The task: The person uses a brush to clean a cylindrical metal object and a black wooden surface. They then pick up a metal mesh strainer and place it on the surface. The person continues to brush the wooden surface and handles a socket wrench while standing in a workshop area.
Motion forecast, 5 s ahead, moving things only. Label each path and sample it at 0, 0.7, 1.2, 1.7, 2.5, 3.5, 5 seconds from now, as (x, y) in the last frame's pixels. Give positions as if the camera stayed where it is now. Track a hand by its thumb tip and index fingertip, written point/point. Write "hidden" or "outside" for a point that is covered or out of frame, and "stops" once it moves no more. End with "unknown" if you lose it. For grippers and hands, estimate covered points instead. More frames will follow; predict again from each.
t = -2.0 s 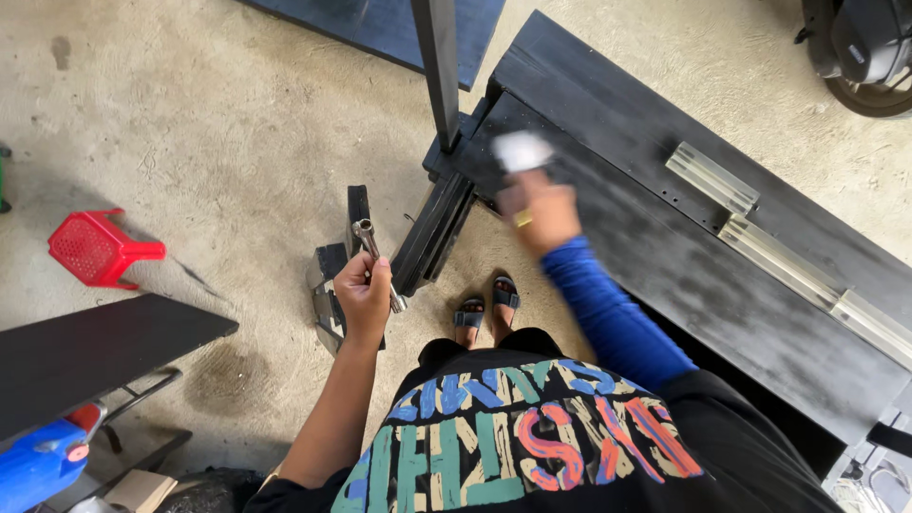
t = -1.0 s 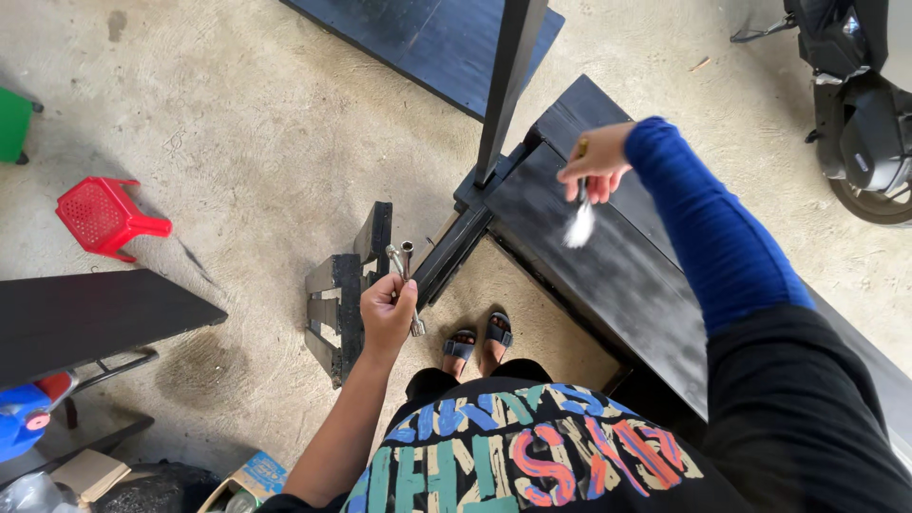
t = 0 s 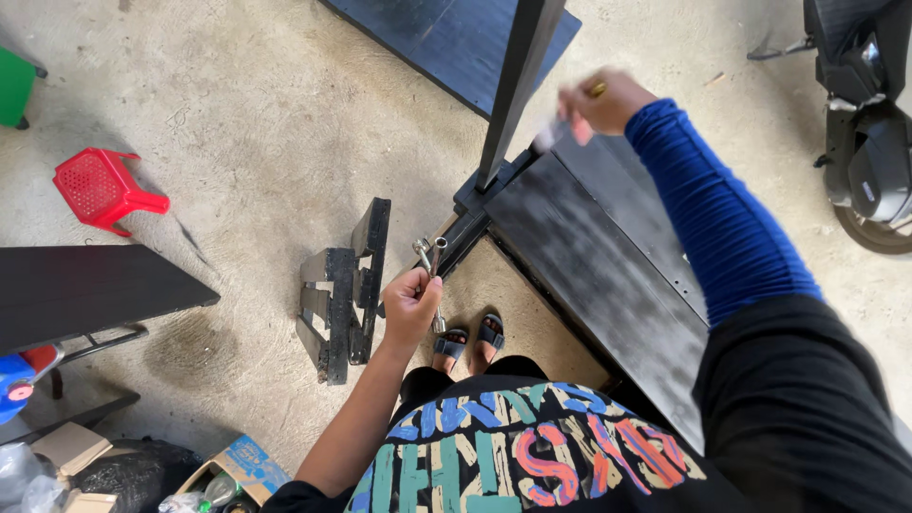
paintbrush with white bristles and black-yellow handle: (566, 118) (625, 112) (631, 40) (645, 111) (666, 214) (675, 288) outside
bunch of silver socket wrenches: (433, 282) (449, 274) (459, 276) (456, 280) (459, 278) (459, 293) (513, 274)
left hand: (437, 279)/(429, 299) (453, 272)/(446, 292) (462, 276)/(455, 293) (461, 279)/(455, 295) (464, 279)/(454, 293) (463, 295)/(453, 308) (521, 276)/(509, 286)
right hand: (563, 105)/(570, 127) (633, 81)/(626, 92) (633, 53)/(618, 55) (663, 133)/(663, 139) (666, 197)/(663, 204) (689, 253)/(684, 257) outside

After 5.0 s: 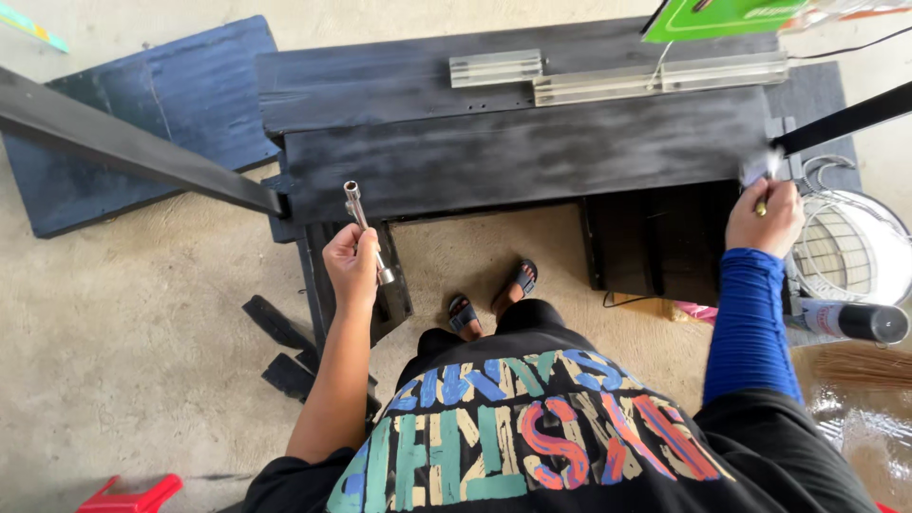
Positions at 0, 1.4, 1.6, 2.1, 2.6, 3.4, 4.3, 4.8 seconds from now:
paintbrush with white bristles and black-yellow handle: (762, 181) (686, 118) (617, 142) (615, 119) hidden hidden hidden hidden
bunch of silver socket wrenches: (368, 234) (516, 192) (530, 180) (527, 185) (479, 209) (475, 215) (496, 207) (514, 200)
left hand: (375, 227)/(377, 245) (521, 191)/(519, 210) (534, 178)/(531, 199) (532, 184)/(529, 203) (484, 207)/(485, 226) (479, 213)/(480, 233) (501, 204)/(501, 223) (517, 199)/(513, 218)
right hand: (745, 167)/(737, 181) (668, 131)/(670, 140) (639, 146)/(631, 139) (638, 124)/(625, 118) (636, 22)/(640, 21) (680, 1)/(679, 2) (696, 28)/(691, 21) outside

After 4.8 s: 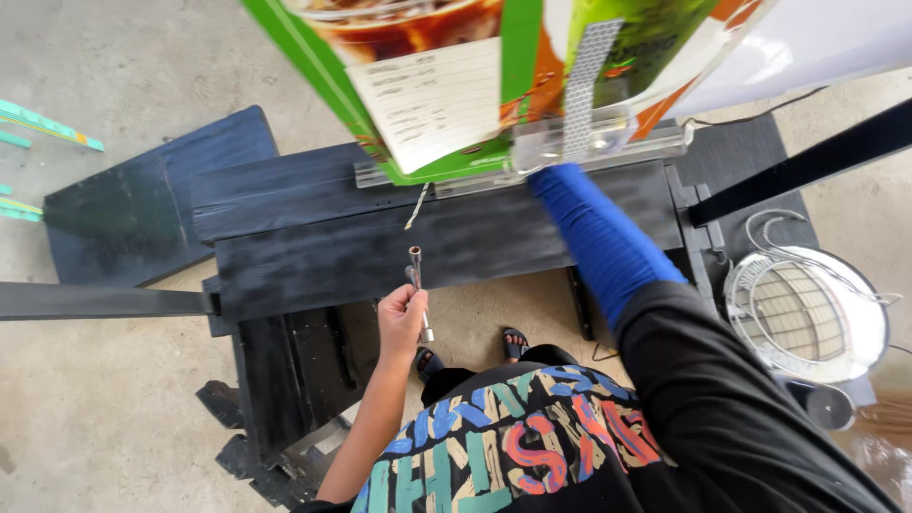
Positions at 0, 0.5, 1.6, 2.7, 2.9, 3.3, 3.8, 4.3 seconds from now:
paintbrush with white bristles and black-yellow handle: hidden (374, 152) (408, 208) (278, 347) (292, 264) (241, 349) (228, 258) (221, 201)
bunch of silver socket wrenches: (420, 294) (325, 317) (244, 337) (198, 340) (195, 362) (189, 377) stops
left hand: (423, 292)/(420, 310) (330, 315)/(329, 333) (250, 336)/(249, 354) (204, 340)/(208, 353) (195, 359)/(199, 375) (190, 374)/(197, 391) stops
right hand: (505, 105)/(514, 84) (375, 151)/(378, 139) (387, 221)/(395, 222) (304, 330)/(285, 323) (294, 306)/(273, 301) (259, 326)/(241, 323) (227, 284)/(231, 284) (214, 235)/(225, 243)

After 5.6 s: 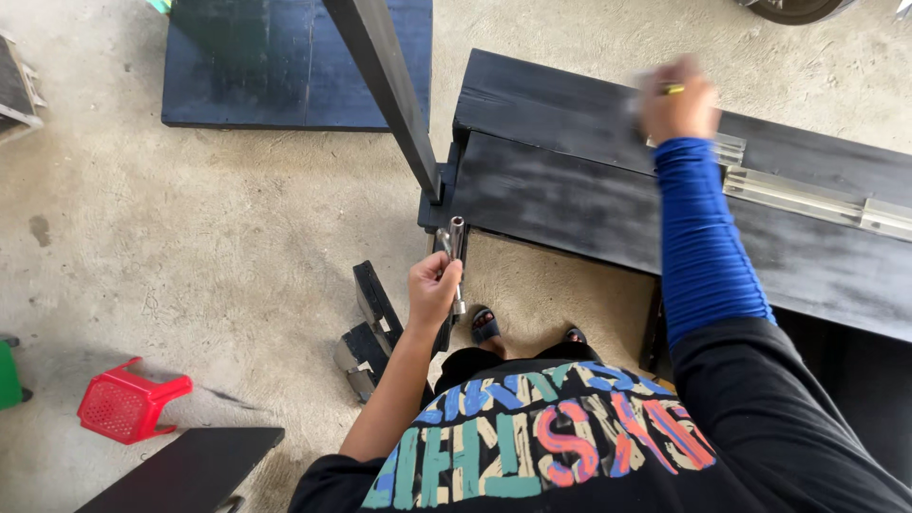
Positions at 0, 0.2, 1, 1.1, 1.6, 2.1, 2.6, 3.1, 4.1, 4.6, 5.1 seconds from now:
paintbrush with white bristles and black-yellow handle: (657, 100) (576, 91) (494, 70) (515, 35) (549, 118) (714, 190) (719, 179) (637, 180) (714, 79) (605, 122) (548, 70)
bunch of silver socket wrenches: (456, 265) (444, 267) (424, 275) (433, 273) (463, 272) (506, 268) (549, 263) (526, 247) (463, 244) (477, 256) (418, 288)
left hand: (457, 263)/(452, 281) (450, 267)/(448, 285) (428, 274)/(426, 291) (436, 272)/(434, 288) (467, 273)/(461, 289) (511, 267)/(504, 285) (555, 263)/(546, 279) (530, 247)/(525, 264) (467, 244)/(461, 261) (481, 254)/(473, 274) (420, 284)/(416, 304)
right hand: (658, 65)/(663, 73) (568, 95)/(581, 91) (492, 52)/(497, 54) (498, 38)/(504, 42) (558, 103)/(546, 122) (695, 187)/(700, 192) (697, 175)/(710, 183) (628, 180)/(628, 187) (713, 69)/(708, 79) (632, 77)/(623, 92) (543, 55)/(530, 68)

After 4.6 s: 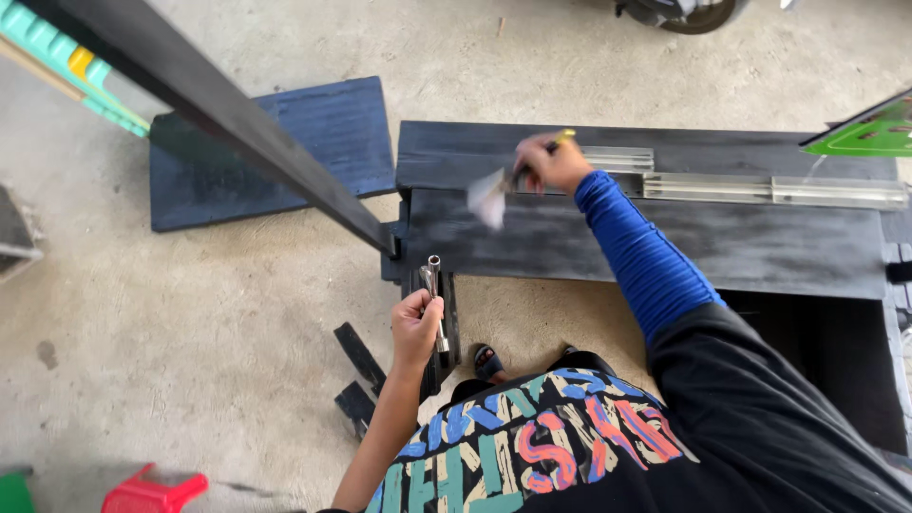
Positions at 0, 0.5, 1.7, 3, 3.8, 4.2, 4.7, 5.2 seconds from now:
paintbrush with white bristles and black-yellow handle: (519, 171) (462, 142) hidden outside (826, 287) (801, 322) (769, 346) (847, 247)
bunch of silver socket wrenches: (436, 302) (392, 339) (555, 295) (605, 289) (664, 280) (687, 279) (717, 282) (647, 283)
left hand: (439, 299)/(436, 318) (393, 336)/(393, 354) (559, 294)/(554, 310) (610, 286)/(606, 300) (668, 283)/(661, 294) (691, 283)/(684, 294) (720, 286)/(715, 297) (650, 287)/(646, 300)
right hand: (529, 134)/(527, 146) (453, 132)/(449, 142) (697, 121)/(723, 88) outside (824, 295)/(820, 293) (789, 347)/(790, 336) (770, 371)/(769, 350) (819, 246)/(819, 254)

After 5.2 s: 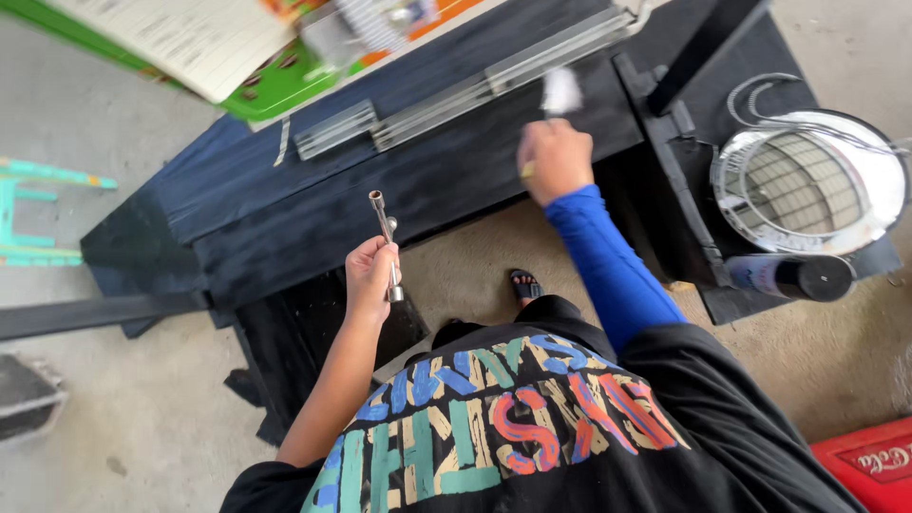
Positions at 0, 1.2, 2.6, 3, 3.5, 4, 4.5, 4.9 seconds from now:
paintbrush with white bristles and black-yellow handle: (547, 124) (392, 142) (264, 318) (294, 334) (330, 353) (298, 286) (315, 277) (240, 347)
bunch of silver socket wrenches: (386, 245) (245, 409) (219, 455) (233, 465) (240, 467) (250, 456) (242, 452) (237, 461)
left hand: (394, 247)/(391, 261) (254, 403)/(255, 411) (227, 447)/(230, 456) (240, 458)/(244, 466) (244, 460)/(247, 469) (258, 449)/(262, 461) (250, 448)/(253, 463) (243, 454)/(247, 466)
right hand: (524, 136)/(528, 143) (381, 142)/(383, 143) (278, 327)/(275, 321) (270, 237)/(273, 234) (327, 344)/(325, 348) (301, 296)/(298, 289) (319, 278)/(311, 272) (241, 349)/(236, 344)

